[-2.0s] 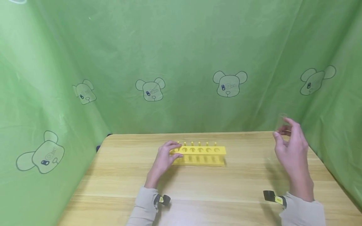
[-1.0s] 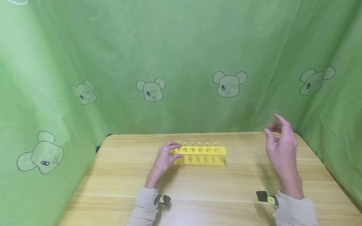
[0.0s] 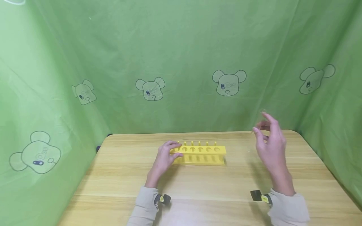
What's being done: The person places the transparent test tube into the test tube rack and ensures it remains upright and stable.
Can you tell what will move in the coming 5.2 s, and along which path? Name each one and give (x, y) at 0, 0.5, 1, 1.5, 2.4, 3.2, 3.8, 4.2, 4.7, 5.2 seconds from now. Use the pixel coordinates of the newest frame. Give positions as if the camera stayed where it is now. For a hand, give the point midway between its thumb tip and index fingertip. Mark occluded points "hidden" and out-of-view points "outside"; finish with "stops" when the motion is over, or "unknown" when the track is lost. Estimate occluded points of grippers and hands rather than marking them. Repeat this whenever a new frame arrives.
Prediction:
transparent test tube: (259, 127) (253, 128) (247, 128) (243, 130) (239, 130) (236, 128) (232, 128) (231, 129) (228, 129) (225, 129)
right hand: (266, 121) (261, 121) (255, 121) (251, 123) (248, 124) (244, 122) (241, 122) (239, 122) (236, 122) (232, 123)

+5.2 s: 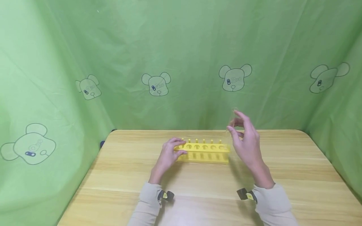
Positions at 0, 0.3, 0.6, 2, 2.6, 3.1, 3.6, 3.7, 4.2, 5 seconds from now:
transparent test tube: (232, 126) (230, 125) (228, 126) (221, 125) (218, 126) (216, 126) (215, 125) (214, 126) (213, 125) (210, 125)
right hand: (240, 119) (238, 119) (236, 119) (229, 119) (226, 119) (224, 119) (223, 119) (222, 119) (221, 119) (218, 118)

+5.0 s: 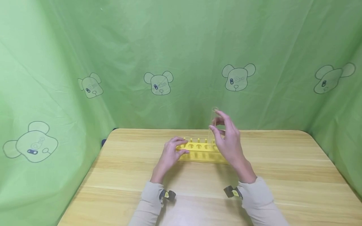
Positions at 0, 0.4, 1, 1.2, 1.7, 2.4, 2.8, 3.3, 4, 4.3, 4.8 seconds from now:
transparent test tube: (213, 125) (211, 125) (208, 125) (206, 125) (204, 125) (202, 125) (202, 126) (201, 126) (200, 127) stops
right hand: (221, 118) (219, 118) (215, 119) (214, 119) (212, 118) (210, 119) (210, 119) (209, 120) (208, 121) stops

